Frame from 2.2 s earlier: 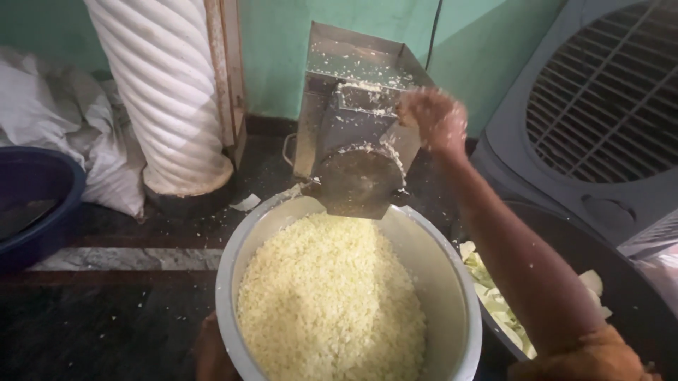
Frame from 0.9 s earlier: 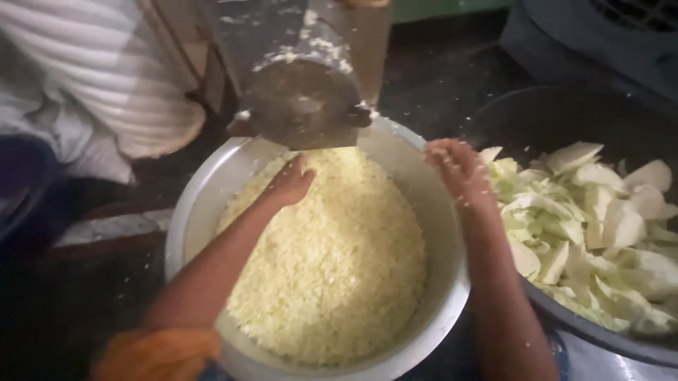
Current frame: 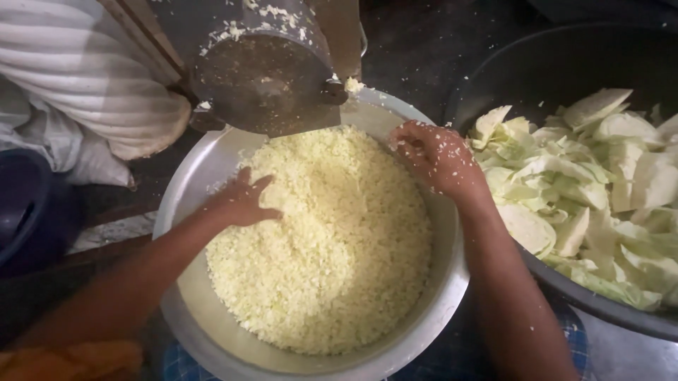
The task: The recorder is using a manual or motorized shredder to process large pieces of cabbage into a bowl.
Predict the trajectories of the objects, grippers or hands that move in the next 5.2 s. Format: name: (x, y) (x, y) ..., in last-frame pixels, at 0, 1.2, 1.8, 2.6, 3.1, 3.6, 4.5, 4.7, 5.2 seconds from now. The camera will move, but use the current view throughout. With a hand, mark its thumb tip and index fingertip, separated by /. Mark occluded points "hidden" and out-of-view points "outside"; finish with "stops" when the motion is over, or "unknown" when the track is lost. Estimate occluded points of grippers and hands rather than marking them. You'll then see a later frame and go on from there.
handful of shredded cabbage: hidden hidden hidden hidden hidden hidden (347, 226) (338, 169) outside
left hand: (285, 217)/(276, 177) (410, 214)/(407, 191) (404, 123)/(389, 89) (434, 277)/(441, 245) (418, 296)/(424, 277) (342, 338)/(338, 325) (293, 215)/(294, 187) (292, 299)/(288, 272) (303, 309)/(297, 287)
right hand: (402, 147)/(397, 134) (403, 158)/(396, 144) (409, 148)/(404, 128) (407, 140)/(401, 129) (400, 145)/(395, 135) (396, 146)/(392, 137) (362, 211)/(358, 193) (322, 183)/(343, 124) outside

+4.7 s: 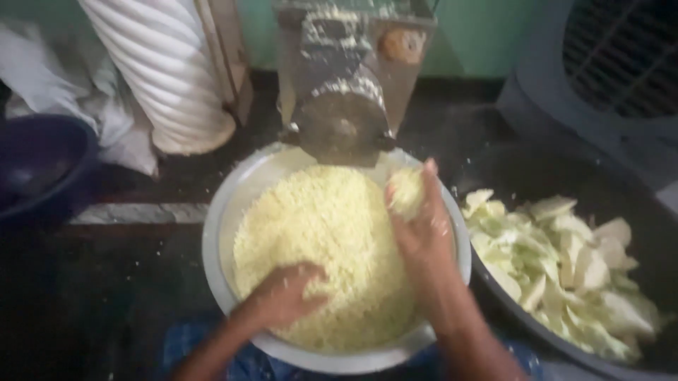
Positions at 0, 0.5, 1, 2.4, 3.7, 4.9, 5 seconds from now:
handful of shredded cabbage: (406, 192) (360, 27) hidden hidden hidden hidden hidden
left hand: (326, 296)/(323, 275) (331, 308)/(328, 289) (327, 300)/(318, 300) (313, 273)/(309, 283) (312, 274)/(308, 281) (313, 300)/(314, 267) (312, 300)/(313, 268)
right hand: (391, 199)/(416, 164) outside (341, 163)/(341, 170) (317, 271)/(312, 256) (362, 216)/(355, 202) (530, 271)/(557, 243) (530, 262)/(564, 237)

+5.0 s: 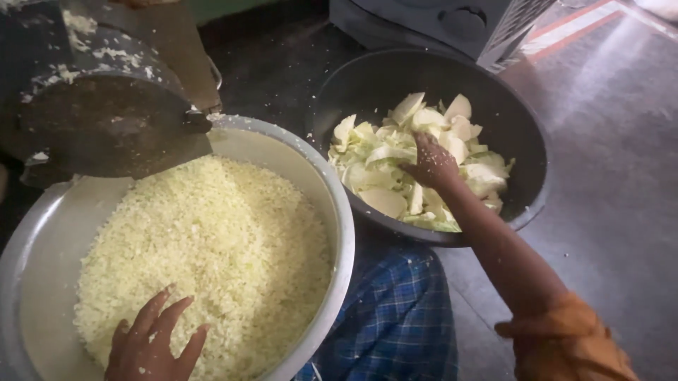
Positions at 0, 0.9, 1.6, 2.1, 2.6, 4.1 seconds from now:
black plastic basin: (429, 146) (409, 144) (429, 144) stops
left hand: (203, 333)/(186, 299) (197, 327)/(183, 296) (205, 328)/(193, 299) (215, 322)/(205, 293) (272, 317)/(261, 289) (121, 364)/(110, 361)
right hand: (398, 169)/(417, 134) (362, 229)/(388, 228) (378, 162)/(369, 145) (384, 147)/(386, 128) (375, 176)/(372, 154) (303, 353)/(308, 318)

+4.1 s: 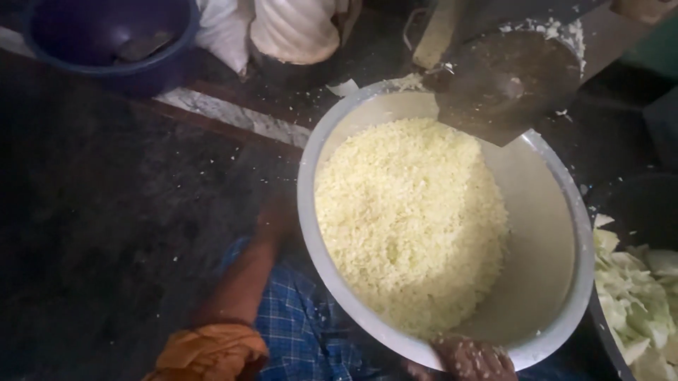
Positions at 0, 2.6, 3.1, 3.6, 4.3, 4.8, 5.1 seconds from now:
bunch of cabbage wedges: hidden (646, 230) (614, 239) (669, 230) (462, 193) outside outside
right hand: (427, 358)/(459, 341) outside (568, 231)/(609, 220) (645, 236)/outside (489, 249)/(516, 193) (533, 234)/(540, 211) (528, 239)/(533, 219)

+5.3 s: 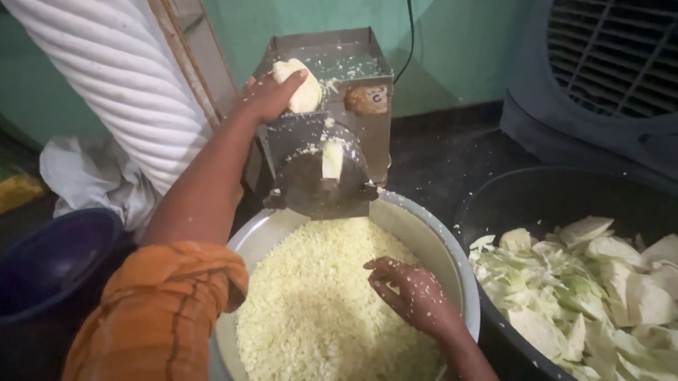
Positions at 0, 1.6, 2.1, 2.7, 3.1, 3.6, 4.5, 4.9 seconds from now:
black plastic basin: (577, 277) (585, 270) (587, 277) (446, 327) stops
curved cabbage leaf strip: hidden (417, 355) (417, 355) (377, 282) (341, 219) (295, 135) (282, 109) hidden
right hand: (373, 284)/(369, 267) (551, 349)/(559, 351) (595, 361)/(600, 364) (412, 359)/(396, 350) (427, 343)/(410, 322) (310, 139)/(318, 128) (297, 118)/(304, 117) outside

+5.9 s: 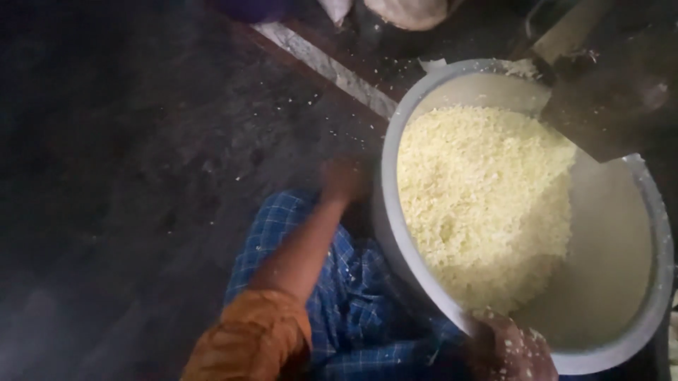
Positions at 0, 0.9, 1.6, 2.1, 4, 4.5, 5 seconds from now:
handful of cabbage pieces: hidden hidden hidden hidden hidden (626, 320) outside
left hand: (360, 167)/(355, 161) (350, 210)/(350, 202) (358, 213)/(359, 199) (365, 215)/(366, 195) (285, 130)/(279, 128) unknown
right hand: (480, 318)/(481, 314) (457, 308)/(474, 304) (453, 303)/(463, 302) (433, 313)/(466, 304) outside (607, 341)/(616, 303) outside

